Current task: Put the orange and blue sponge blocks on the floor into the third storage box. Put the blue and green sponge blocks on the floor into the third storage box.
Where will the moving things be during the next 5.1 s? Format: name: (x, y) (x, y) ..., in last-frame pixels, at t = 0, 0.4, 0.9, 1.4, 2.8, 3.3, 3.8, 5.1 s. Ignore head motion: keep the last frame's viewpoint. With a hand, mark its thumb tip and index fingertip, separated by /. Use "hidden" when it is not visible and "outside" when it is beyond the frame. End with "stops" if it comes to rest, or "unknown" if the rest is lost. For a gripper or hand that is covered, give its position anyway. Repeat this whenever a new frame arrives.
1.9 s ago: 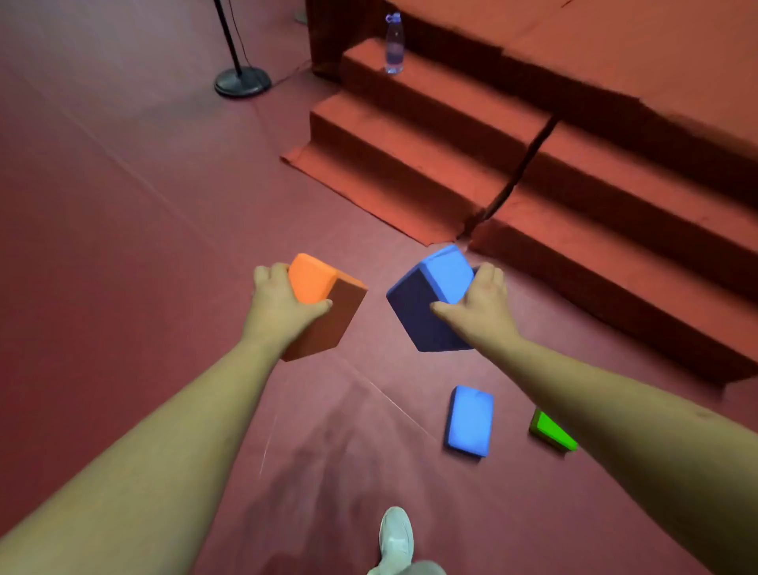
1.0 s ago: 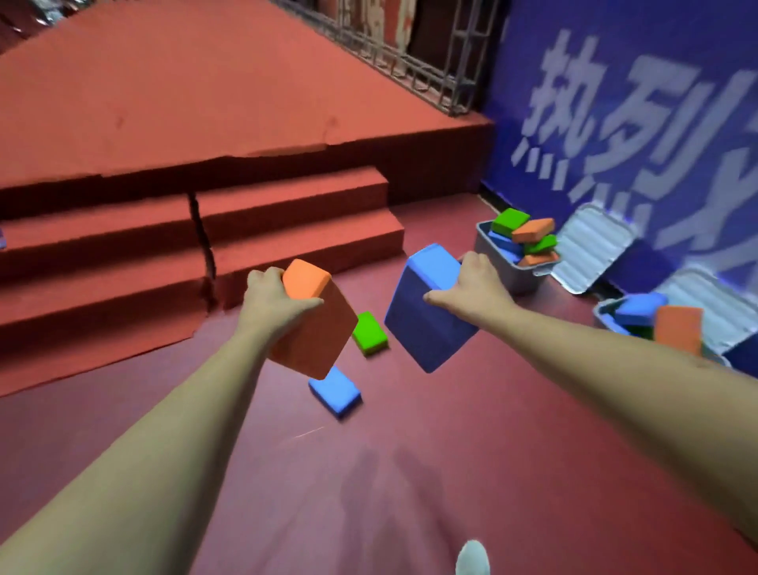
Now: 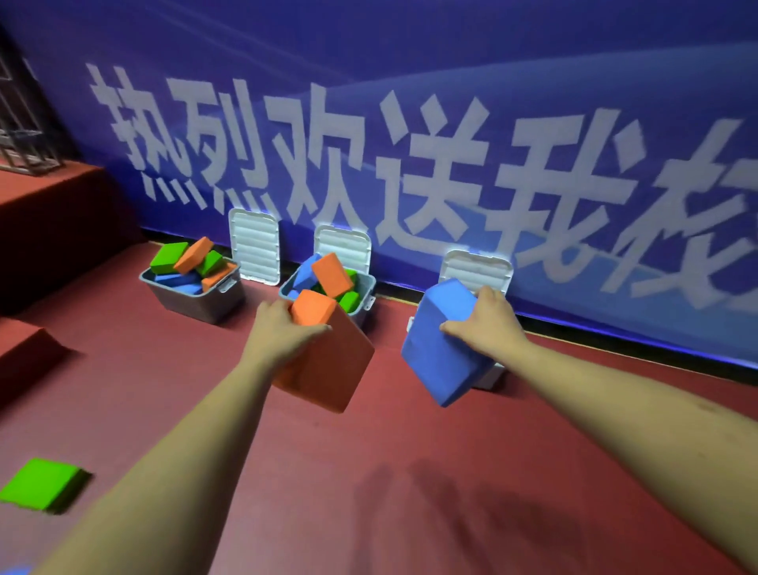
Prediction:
orange sponge block: (326, 352) (387, 297) (439, 247) (468, 246) (465, 304) (465, 304) hidden hidden
blue sponge block: (445, 343) (473, 294) (506, 251) (511, 250) (502, 285) (502, 285) hidden hidden
left hand: (333, 326)/(304, 321) (395, 280)/(377, 275) (446, 239)/(434, 230) (470, 249)/(458, 241) (497, 225)/(487, 224) (428, 139)/(413, 137) (218, 198)/(192, 198) outside
right hand: (442, 325)/(474, 301) (474, 289)/(498, 276) (508, 253)/(527, 246) (512, 256)/(522, 248) (528, 235)/(537, 232) (479, 154)/(484, 152) (295, 163)/(301, 158) outside

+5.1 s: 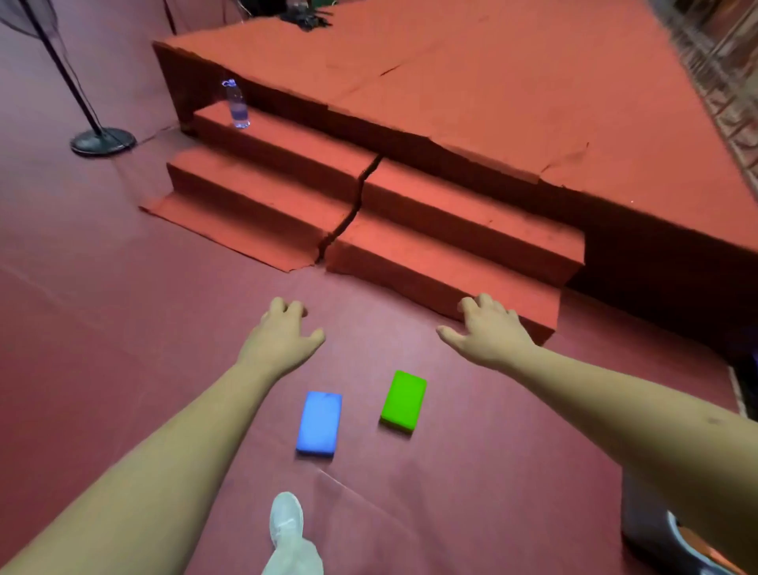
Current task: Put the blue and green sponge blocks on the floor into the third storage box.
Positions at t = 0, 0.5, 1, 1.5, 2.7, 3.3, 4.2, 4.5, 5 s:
blue sponge block: (320, 423) (320, 423) (320, 418) (330, 416) (361, 381) (408, 298) (575, 186) (651, 234) outside
green sponge block: (404, 401) (404, 401) (404, 401) (404, 401) (398, 401) (451, 302) (674, 220) outside hidden
left hand: (319, 331)/(302, 317) (286, 323)/(277, 321) (308, 399)/(300, 401) (329, 396)/(309, 390) (368, 389)/(357, 370) (416, 296)/(400, 285) (576, 168)/(557, 155) (659, 193)/(631, 184) outside
right hand: (438, 328)/(464, 316) (340, 310)/(357, 306) (342, 389)/(346, 385) (347, 396)/(342, 387) (404, 396)/(412, 381) (454, 302)/(471, 290) (686, 208)/outside outside unknown

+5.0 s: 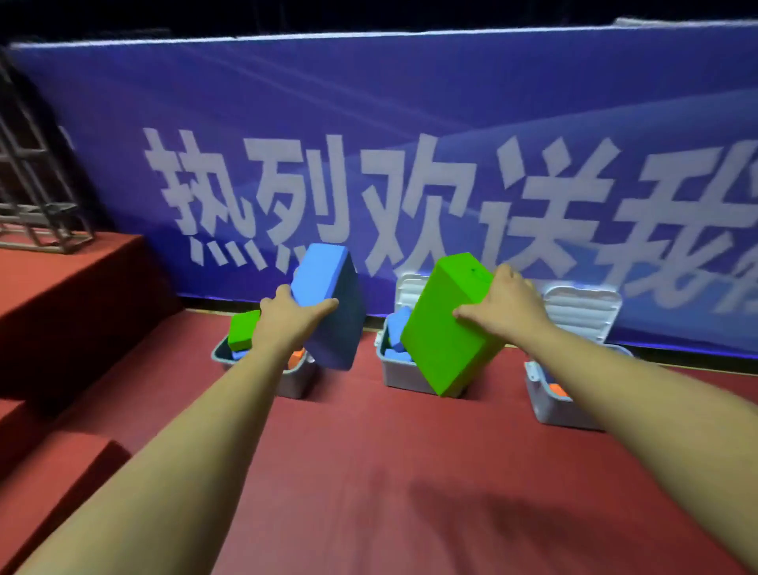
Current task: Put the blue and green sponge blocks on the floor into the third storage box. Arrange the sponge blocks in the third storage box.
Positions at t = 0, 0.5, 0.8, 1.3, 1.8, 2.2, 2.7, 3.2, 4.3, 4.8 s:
blue sponge block: (329, 305) (611, 282) (616, 263) (619, 241) (643, 253) (633, 288) (630, 319) (642, 336) (652, 339) (650, 342)
green sponge block: (451, 324) (672, 328) (690, 317) (699, 296) (678, 301) (654, 320) (632, 356) (642, 378) stops
left hand: (338, 299)/(301, 300) (575, 290)/(536, 283) (598, 277)/(564, 275) (611, 257)/(580, 259) (626, 280)/(605, 268) (621, 312)/(606, 300) (611, 343)/(605, 325) (621, 359)/(621, 343) (612, 345)/(607, 341) (574, 365)/(567, 366)
right hand: (451, 310)/(497, 282) (690, 313)/(746, 296) (701, 302)/(753, 291) (707, 278)/(746, 269) (695, 289)/(704, 275) (673, 322)/(668, 304) (645, 368)/(642, 348) (650, 337)/(645, 348) (647, 331)/(657, 329) (595, 364)/(600, 359)

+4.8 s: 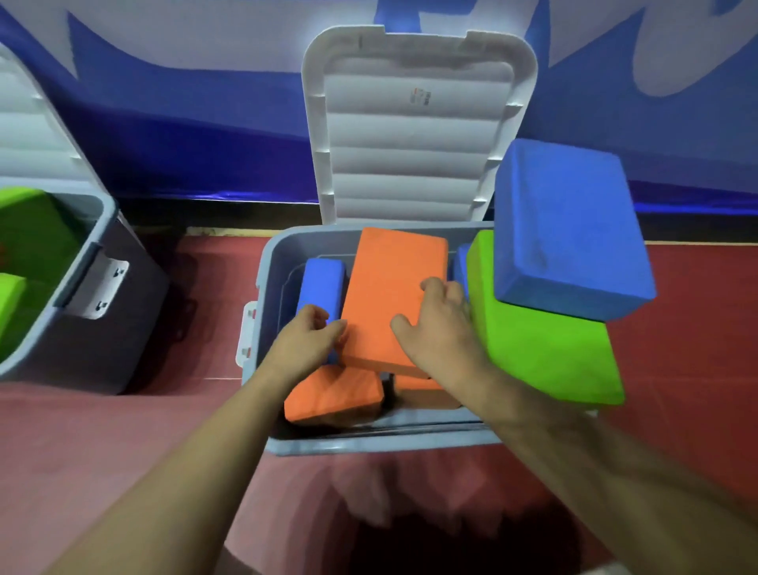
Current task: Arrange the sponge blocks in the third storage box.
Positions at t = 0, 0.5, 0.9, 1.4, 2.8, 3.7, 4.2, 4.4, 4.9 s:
orange sponge block: (393, 299) (380, 248) (539, 113) (590, 180) (512, 203) stops
orange sponge block: (334, 396) (334, 396) (334, 396) (334, 396) (327, 361) (338, 364) (349, 371) (345, 370) (313, 375)
left hand: (341, 318)/(330, 316) (333, 264)/(330, 281) (476, 130)/(460, 143) (525, 154)/(511, 154) (266, 325)/(268, 287) (348, 280)/(307, 264) (340, 286)/(314, 258) (342, 287)/(317, 263) (331, 292)/(318, 270)
right hand: (397, 316)/(424, 289) (394, 258)/(432, 231) (604, 109)/(640, 90) (641, 144)/(686, 120) (318, 354)/(361, 333) (319, 357)/(362, 342) (340, 358)/(381, 348) (322, 364)/(370, 352) (310, 386)/(335, 383)

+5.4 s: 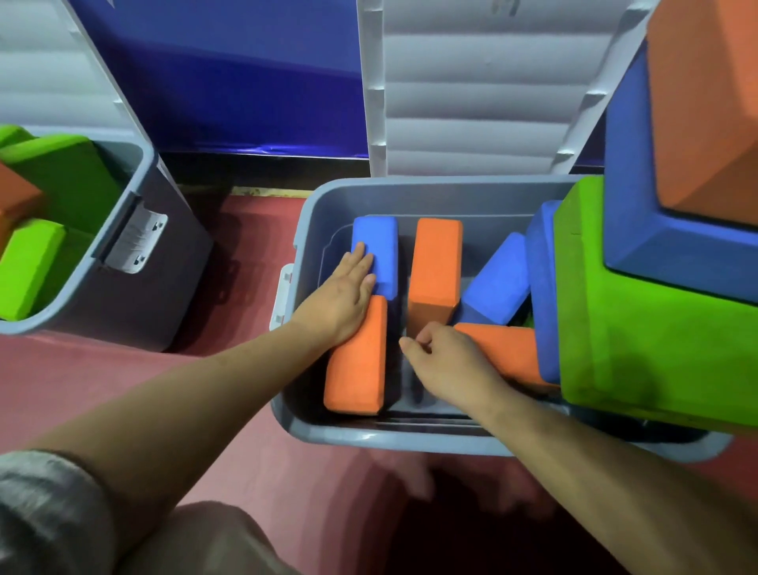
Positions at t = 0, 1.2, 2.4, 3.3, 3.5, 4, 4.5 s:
orange sponge block: (708, 113) (708, 113) outside (472, 92) (495, 164) (441, 360) (414, 360)
orange sponge block: (435, 270) (419, 267) (438, 242) stops
left hand: (370, 278)/(367, 252) (376, 281)/(364, 246) outside/(719, 5) (421, 155)/(418, 209) (390, 315)/(362, 239) (365, 345)/(375, 264) (364, 344)/(373, 265)
right hand: (402, 336)/(417, 354) (403, 262)/(454, 233) outside (452, 57)/(527, 22) (470, 81)/(509, 88) (394, 296)/(438, 293) (408, 333)/(437, 285)

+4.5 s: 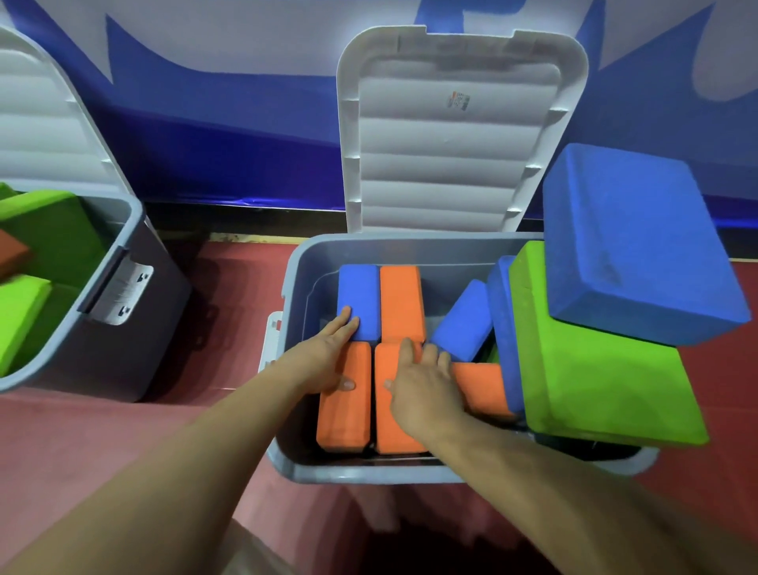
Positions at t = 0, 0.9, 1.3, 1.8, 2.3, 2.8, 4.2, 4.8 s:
orange sponge block: (397, 401) (440, 428) stops
blue sponge block: (505, 332) (505, 332) (505, 332) (505, 332) (505, 332) (508, 191) (441, 339) (441, 339)
blue sponge block: (637, 243) (644, 255) (623, 205) (384, 312) stops
green sponge block: (604, 373) (604, 373) (604, 373) (604, 373) (611, 344) (553, 260) (383, 222) (379, 227)
left hand: (348, 386)/(354, 312) (506, 232)/(498, 247) (560, 210)/(536, 210) (361, 315)/(328, 304) (539, 298)/(498, 291) (525, 224)/(481, 209) (478, 233)/(466, 206) (458, 443)/(428, 407)
right hand: (388, 374)/(413, 330) (611, 183)/(640, 156) (623, 193)/(656, 203) (417, 335)/(415, 330) (621, 259)/(659, 271) (589, 222)/(582, 221) (491, 422)/(496, 370) (464, 405)/(503, 367)

